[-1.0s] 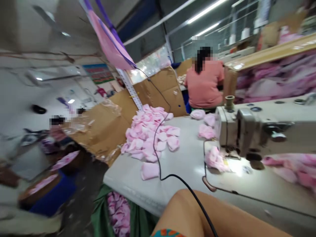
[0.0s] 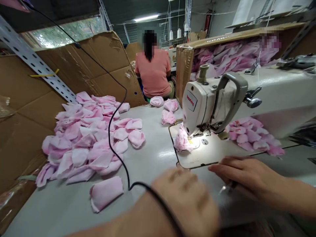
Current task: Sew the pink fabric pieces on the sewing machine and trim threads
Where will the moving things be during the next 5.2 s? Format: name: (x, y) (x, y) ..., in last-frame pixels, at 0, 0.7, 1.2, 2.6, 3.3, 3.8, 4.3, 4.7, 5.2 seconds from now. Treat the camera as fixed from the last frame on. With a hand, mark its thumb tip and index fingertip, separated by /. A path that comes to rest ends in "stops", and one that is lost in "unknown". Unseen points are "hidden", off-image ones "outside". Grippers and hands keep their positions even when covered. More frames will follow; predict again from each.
metal tweezers: (228, 188) (205, 169) (209, 158) hidden (228, 142) (237, 139) (240, 150) (243, 163) (221, 166)
small pink fabric petal: hidden hidden hidden hidden hidden (229, 146) (223, 154) (217, 163) (200, 167)
left hand: (204, 209)/(210, 204) (191, 157)/(194, 153) (190, 151)/(196, 148) (179, 161)/(185, 148) (188, 148)/(190, 145) outside/(277, 231) outside (226, 165)/(221, 166) (206, 166)/(201, 170)
right hand: (232, 173)/(210, 169) (203, 162)/(197, 157) (208, 148)/(202, 149) (229, 133)/(216, 128) (222, 146)/(222, 148) (231, 143)/(221, 140) unknown

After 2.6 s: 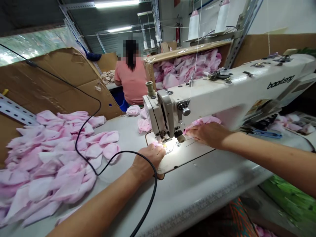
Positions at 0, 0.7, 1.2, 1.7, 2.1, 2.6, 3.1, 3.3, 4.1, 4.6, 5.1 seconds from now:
metal tweezers: hidden (196, 145) (201, 141) (201, 153) (200, 166) (184, 172) (183, 178) (183, 177) (206, 162) (245, 194) (204, 207)
small pink fabric petal: hidden hidden (196, 148) (189, 158) (181, 170) (166, 177) (167, 182) (169, 181) (190, 167) (219, 205) (185, 219)
ruffled pink fabric flower: (157, 145) (158, 144) (159, 152) stops
left hand: (158, 171)/(162, 156) (163, 157)/(166, 154) outside/(233, 221) (237, 235)/outside (186, 171)/(186, 172) (169, 176)/(169, 179) (171, 181)/(170, 186) (170, 180)/(172, 185) (192, 166)/(187, 167) (228, 210)/(218, 214) (197, 235)/(187, 234)
right hand: (197, 135)/(187, 133) (191, 150)/(192, 152) (197, 146)/(190, 143) unknown

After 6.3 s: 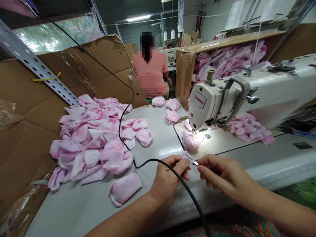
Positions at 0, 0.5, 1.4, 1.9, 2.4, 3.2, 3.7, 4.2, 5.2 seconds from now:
metal tweezers: (195, 163) (216, 172) (217, 167) (225, 147) (223, 146) (230, 155) (226, 153) (221, 155) (211, 144)
small pink fabric petal: (187, 158) (201, 162) (204, 157) (217, 142) (216, 141) (208, 138) (205, 136) (204, 136) (200, 137)
ruffled pink fabric flower: (190, 140) (190, 140) (190, 140) (190, 140) (190, 140) (195, 133) (195, 131) (195, 131) (192, 132)
left hand: (190, 159)/(191, 167) (203, 164)/(201, 166) (207, 158)/(204, 161) (274, 225)/(251, 200) unknown
right hand: (198, 168)/(198, 174) (218, 175)/(218, 182) (221, 170)/(216, 176) (228, 152)/(231, 161) (224, 149)/(229, 158) (211, 140)/(215, 143) (210, 142)/(216, 147) (208, 144)/(214, 148) (216, 146)/(219, 150)

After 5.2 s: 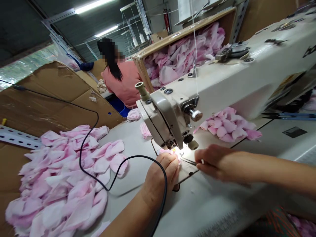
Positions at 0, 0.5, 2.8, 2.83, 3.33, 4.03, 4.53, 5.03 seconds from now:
metal tweezers: (193, 163) (194, 157) (187, 150) (188, 150) (185, 153) hidden hidden hidden
ruffled pink fabric flower: (167, 154) (167, 154) (170, 161) (169, 161) (174, 165) hidden hidden hidden
left hand: (179, 165)/(184, 163) (179, 166)/(185, 164) (172, 160)/(175, 161) (171, 160)/(174, 160) (176, 161)/(178, 163) (174, 161)/(176, 158) stops
right hand: (199, 165)/(202, 171) (201, 157)/(207, 163) (198, 146)/(204, 151) (199, 146)/(204, 151) (195, 144)/(201, 149) (194, 147)/(203, 152) (194, 140)/(198, 147) (194, 140)/(201, 148)

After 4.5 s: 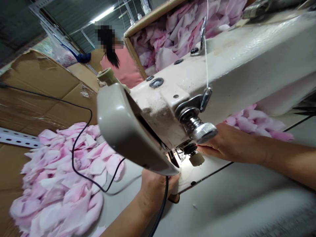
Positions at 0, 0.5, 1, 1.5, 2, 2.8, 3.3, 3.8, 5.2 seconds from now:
ruffled pink fabric flower: hidden hidden hidden (173, 172) (173, 173) hidden hidden hidden (159, 151)
left hand: (172, 167)/(176, 165) (173, 168)/(176, 167) (174, 169)/(177, 171) (175, 168)/(178, 173) (177, 168)/(181, 171) (178, 169)/(181, 173) (178, 169)/(181, 173) (179, 171)/(182, 173) (173, 165)/(177, 170)
right hand: (199, 144)/(204, 152) (198, 145)/(207, 154) (198, 144)/(208, 154) (197, 148)/(205, 159) (198, 146)/(209, 158) (199, 144)/(208, 156) unknown

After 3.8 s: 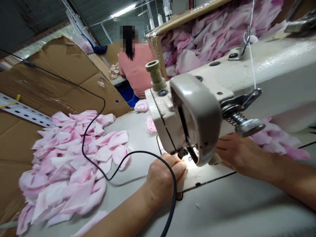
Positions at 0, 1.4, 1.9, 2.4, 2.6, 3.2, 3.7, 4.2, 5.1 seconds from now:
left hand: (186, 168)/(187, 171) (179, 163)/(182, 168) (183, 167)/(187, 171) (182, 169)/(188, 170) (181, 171)/(189, 170) (182, 170)/(190, 170) (184, 170)/(189, 167) (183, 173)/(192, 164) (184, 173)/(194, 163)
right hand: (209, 148)/(217, 161) (212, 148)/(215, 157) (213, 153)/(218, 156) (249, 228)/(266, 209) (248, 226)/(263, 206) (208, 148)/(214, 158) (206, 152)/(206, 159) (208, 152)/(208, 158) (208, 152)/(209, 158)

